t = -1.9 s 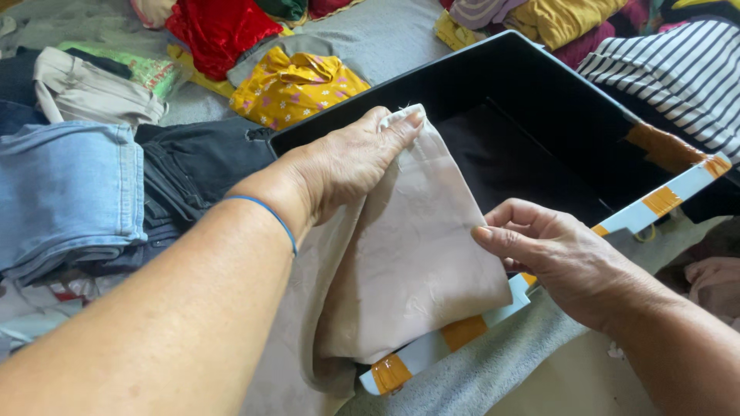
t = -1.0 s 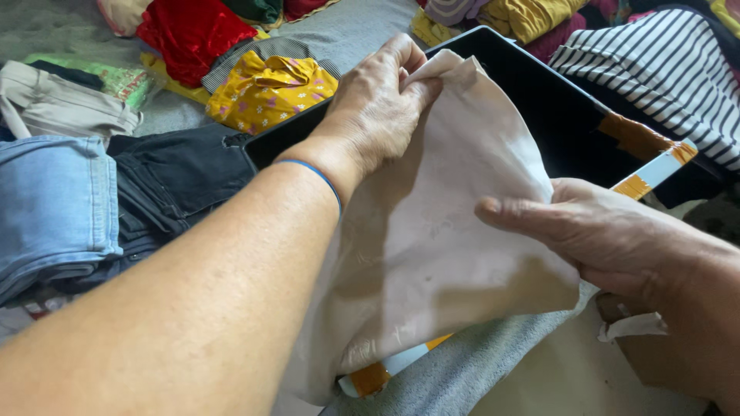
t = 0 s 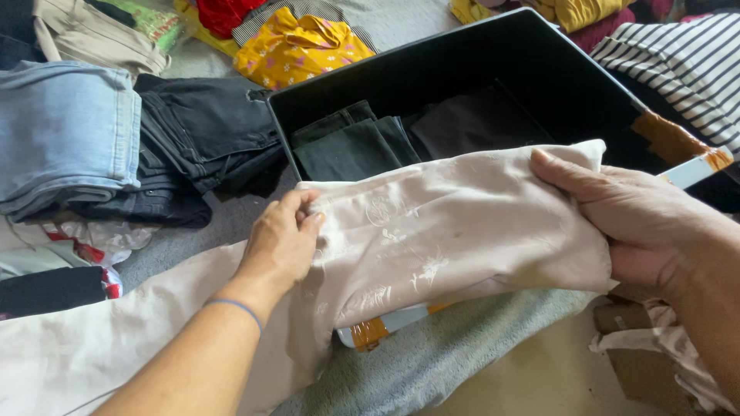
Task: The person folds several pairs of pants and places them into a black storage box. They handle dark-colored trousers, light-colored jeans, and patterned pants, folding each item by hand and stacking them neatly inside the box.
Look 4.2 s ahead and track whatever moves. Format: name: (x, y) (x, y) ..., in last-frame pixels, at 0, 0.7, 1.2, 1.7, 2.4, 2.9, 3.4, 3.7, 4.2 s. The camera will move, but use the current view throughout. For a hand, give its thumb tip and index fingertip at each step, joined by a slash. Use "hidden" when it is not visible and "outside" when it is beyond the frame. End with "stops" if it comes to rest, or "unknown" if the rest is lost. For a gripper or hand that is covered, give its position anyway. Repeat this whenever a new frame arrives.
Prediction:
pale pink drawstring pants: (335, 277) (324, 264) (276, 265) (266, 286) (193, 356) (184, 347) (167, 356) (156, 366) (104, 400)
left hand: (316, 215)/(306, 201) (303, 177)/(303, 165) (308, 339)/(291, 277) (314, 342)/(301, 291) (292, 209)/(360, 199) (271, 228)/(326, 211) (265, 228)/(314, 212) (311, 188)/(355, 184) (183, 326)/(240, 298)
right hand: (547, 154)/(524, 182) (585, 162)/(557, 181) (585, 136)/(565, 158) (586, 141)/(556, 170) (353, 205)/(340, 199) (352, 254)/(384, 210) (313, 279)/(280, 253) (262, 373)/(246, 312) (295, 290)/(306, 276)

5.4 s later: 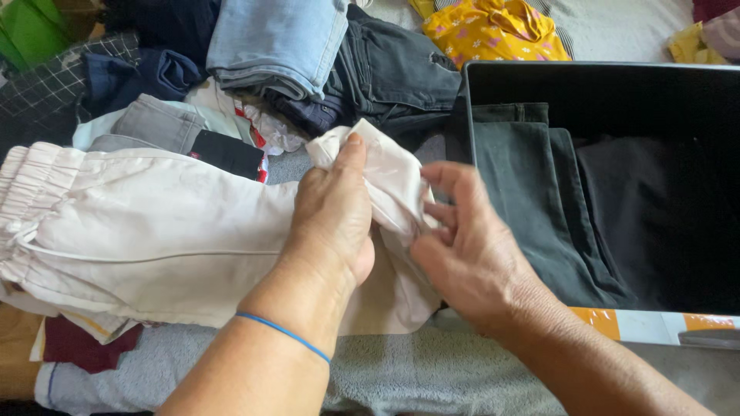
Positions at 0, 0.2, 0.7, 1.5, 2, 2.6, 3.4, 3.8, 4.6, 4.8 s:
pale pink drawstring pants: (225, 248) (224, 245) (287, 246) (285, 242) (262, 237) (263, 240) (246, 238) (247, 224) stops
left hand: (359, 133)/(377, 138) (385, 115)/(411, 123) (498, 258)/(435, 163) (398, 177)/(433, 172) (372, 178)/(412, 171) (409, 209)/(414, 200) (353, 144)/(424, 152) (346, 79)/(413, 100) (399, 91)/(406, 89) (403, 88)/(399, 88)
right hand: (411, 246)/(412, 184) (415, 264)/(415, 209) (587, 119)/(511, 109) (496, 196)/(484, 151) (471, 235)/(453, 165) (412, 225)/(414, 202) (415, 208)/(427, 170) (499, 152)/(475, 154) (554, 158)/(539, 123) (535, 218)/(530, 180)

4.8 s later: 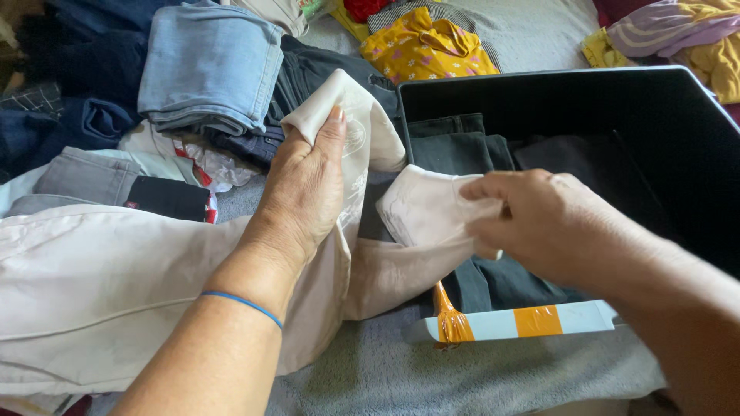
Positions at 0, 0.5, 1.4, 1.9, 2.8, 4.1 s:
pale pink drawstring pants: (202, 266) (206, 291) (213, 292) (226, 285) stops
left hand: (340, 112)/(341, 110) (355, 136)/(352, 123) (413, 205)/(408, 220) (393, 168)/(383, 202) (416, 164)/(389, 166) (440, 181)/(430, 168)
right hand: (484, 222)/(476, 185) (443, 193)/(443, 187) (468, 151)/(466, 149) (427, 224)/(445, 217) (510, 158)/(471, 177) (525, 146)/(479, 144)

